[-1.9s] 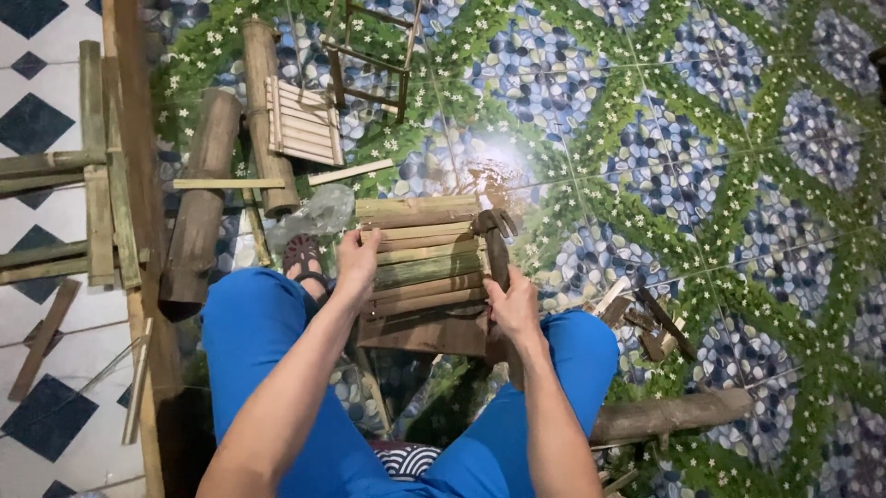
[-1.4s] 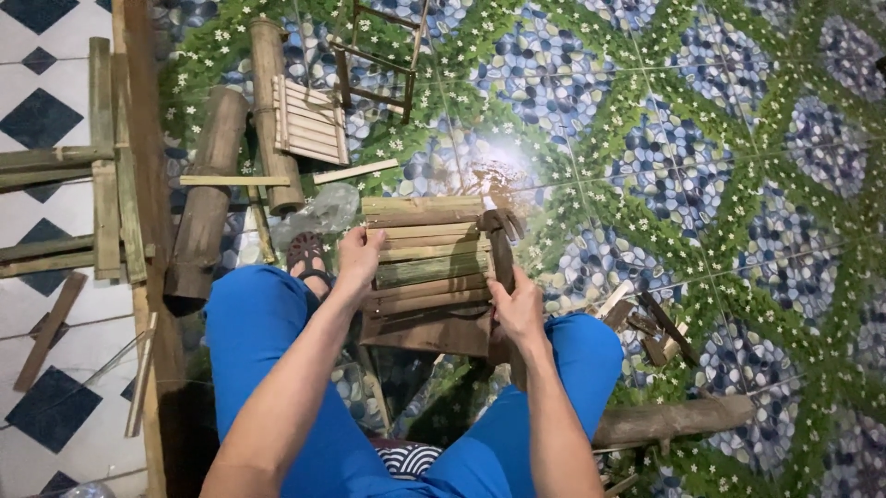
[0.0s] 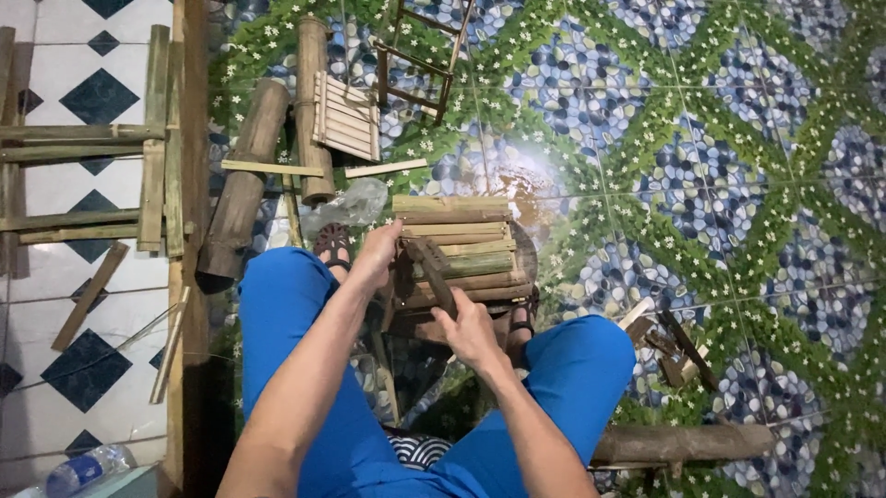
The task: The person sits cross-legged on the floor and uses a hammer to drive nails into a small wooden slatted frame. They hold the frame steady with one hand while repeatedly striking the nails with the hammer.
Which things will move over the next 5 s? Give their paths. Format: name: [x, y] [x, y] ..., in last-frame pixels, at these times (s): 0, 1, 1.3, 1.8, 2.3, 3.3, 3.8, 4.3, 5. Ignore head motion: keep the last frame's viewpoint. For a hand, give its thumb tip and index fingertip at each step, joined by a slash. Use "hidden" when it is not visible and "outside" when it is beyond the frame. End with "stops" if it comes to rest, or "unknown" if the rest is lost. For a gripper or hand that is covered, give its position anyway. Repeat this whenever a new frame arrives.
claw hammer with wooden handle: [442, 290] [509, 279] [522, 286] [530, 289] stops
left hand: [401, 221]/[400, 228] [407, 239]/[402, 234] [413, 237]/[399, 234] [410, 228]/[405, 227] [421, 236]/[414, 236] [429, 238]/[413, 236] stops
right hand: [432, 312]/[440, 295] [492, 289]/[499, 277] [506, 296]/[513, 289] [516, 299]/[519, 293] [517, 299]/[520, 298] [523, 296]/[527, 293] [526, 293]/[530, 289] stops

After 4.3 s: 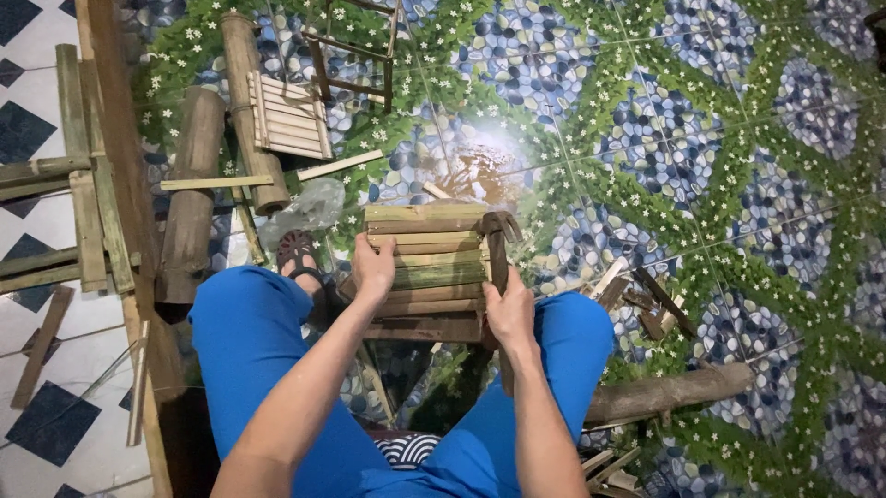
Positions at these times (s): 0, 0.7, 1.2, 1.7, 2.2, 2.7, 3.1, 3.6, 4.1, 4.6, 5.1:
claw hammer with wooden handle: [498, 273] [500, 271] [498, 269] [497, 258] [498, 269] [499, 268] [498, 270] [496, 277] [498, 280] [505, 295] [501, 290]
right hand: [483, 281]/[492, 270] [488, 281]/[493, 272] [484, 279]/[491, 270] [483, 265]/[491, 254] [484, 279]/[492, 272] [485, 278]/[492, 269] [482, 283]/[490, 274] [484, 290]/[494, 279] [486, 292]/[495, 282] [491, 305]/[500, 293] [490, 302]/[495, 290]

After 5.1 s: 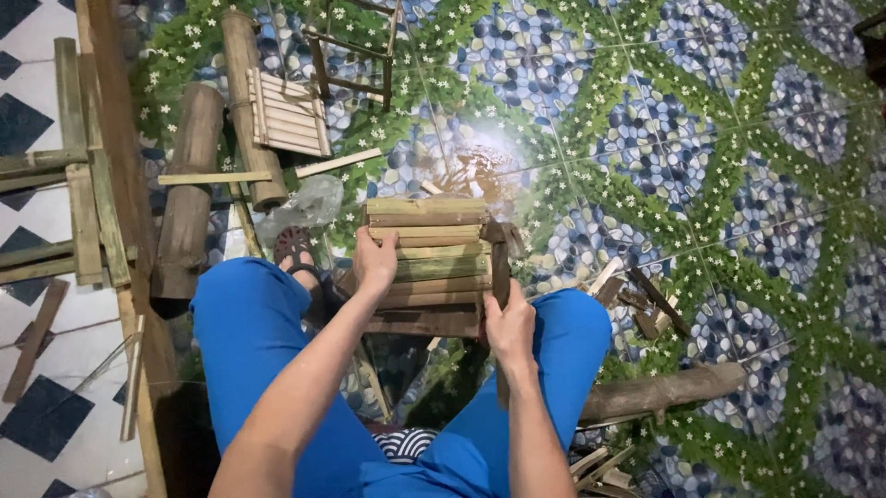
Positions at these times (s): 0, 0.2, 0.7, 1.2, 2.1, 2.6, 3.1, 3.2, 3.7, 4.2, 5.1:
claw hammer with wooden handle: [500, 284] [495, 276] [499, 264] [497, 264] [497, 274] [501, 288] [504, 288] [505, 287] [502, 289] [503, 299] [505, 305]
right hand: [489, 295]/[494, 284] [483, 288]/[491, 276] [487, 274]/[496, 260] [487, 278]/[494, 266] [487, 285]/[494, 274] [492, 299]/[497, 295] [495, 299]/[499, 292] [495, 298]/[499, 291] [491, 297]/[497, 293] [490, 314]/[496, 305] [488, 318]/[496, 310]

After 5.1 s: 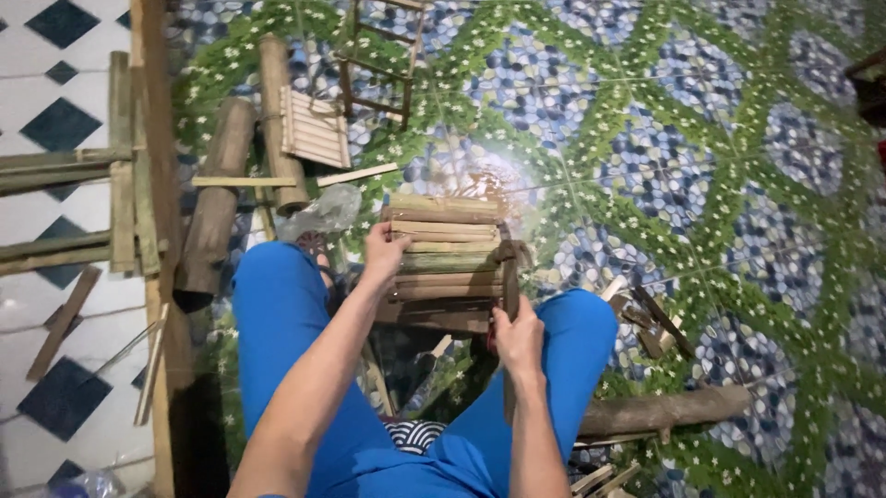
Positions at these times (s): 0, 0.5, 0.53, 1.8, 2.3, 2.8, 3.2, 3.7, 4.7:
claw hammer with wooden handle: [509, 297] [508, 299] [508, 299] [500, 299] [508, 304] [513, 300] [514, 299] [522, 304] [528, 306]
left hand: [411, 239]/[397, 224] [418, 241]/[397, 225] [418, 241]/[396, 225] [408, 246]/[382, 231] [429, 273]/[406, 242] [433, 284]/[400, 245] [427, 272]/[393, 251] [423, 267]/[398, 248] [433, 267]/[405, 251]
right hand: [494, 309]/[501, 302] [496, 308]/[500, 310] [496, 307]/[500, 310] [484, 316]/[500, 302] [497, 316]/[502, 304] [502, 313]/[508, 311] [500, 313]/[504, 313] [511, 315]/[514, 312] [516, 318]/[520, 318]

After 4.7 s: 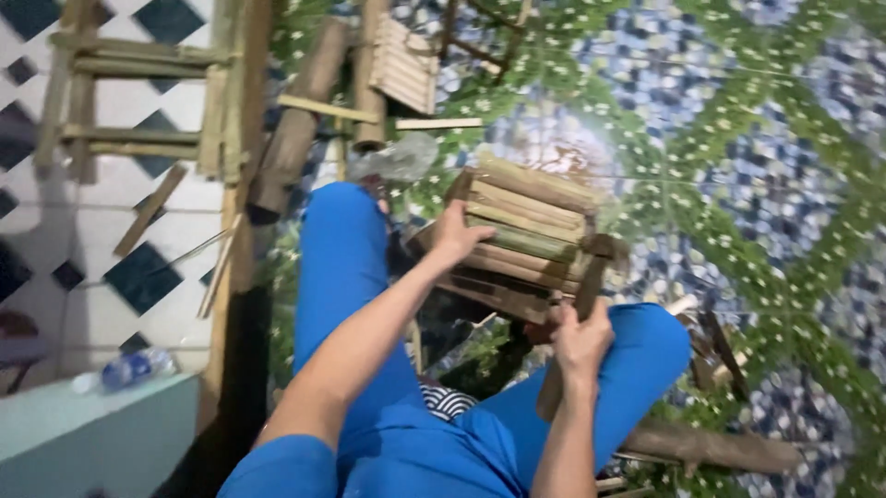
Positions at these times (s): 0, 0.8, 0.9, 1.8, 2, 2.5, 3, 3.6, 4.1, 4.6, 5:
claw hammer with wooden handle: [586, 297] [582, 292] [588, 293] [588, 287] [607, 286] [597, 288] [597, 289] [605, 292] [600, 286] [599, 289] [598, 299]
small frame with green and tan bamboo slats: [523, 227] [526, 224] [532, 225] [552, 221] [552, 221] [552, 221] [552, 221] [539, 226] stops
left hand: [495, 232]/[470, 209] [496, 233]/[472, 210] [497, 231]/[472, 209] [561, 283]/[556, 279] [563, 318]/[557, 310] [557, 298]/[555, 299] [519, 211]/[510, 177] [504, 221]/[479, 188] [494, 214]/[476, 200] stops
right hand: [570, 306]/[574, 307] [568, 298]/[573, 293] [571, 299]/[584, 291] [573, 294]/[585, 286] [586, 296]/[601, 293] [581, 294]/[593, 296] [580, 297]/[587, 301] [592, 297]/[597, 296] [583, 292]/[597, 283] [582, 294]/[596, 284] [585, 302]/[591, 297]

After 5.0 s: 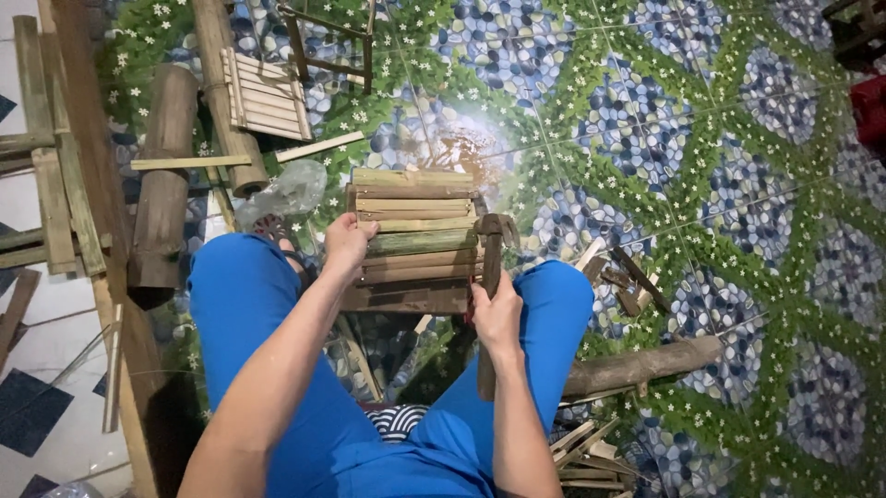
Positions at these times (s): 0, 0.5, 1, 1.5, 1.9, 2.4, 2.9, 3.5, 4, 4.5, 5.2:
claw hammer with wooden handle: [490, 275] [498, 278] [502, 290] [493, 295] [489, 281] [491, 248] [484, 250] stops
left hand: [379, 224]/[367, 216] [377, 221]/[365, 212] [383, 219]/[371, 211] [380, 220]/[367, 210] [383, 222]/[366, 210] [383, 229]/[372, 220] [392, 232]/[368, 219] [393, 230]/[369, 220] [411, 247]/[401, 215] [446, 267]/[432, 273] [444, 276]/[432, 288]
right hand: [480, 282]/[485, 276] [488, 290]/[489, 287] [489, 300]/[492, 293] [481, 304]/[484, 300] [476, 294]/[482, 289] [479, 262]/[498, 245] [470, 262]/[476, 260] stops

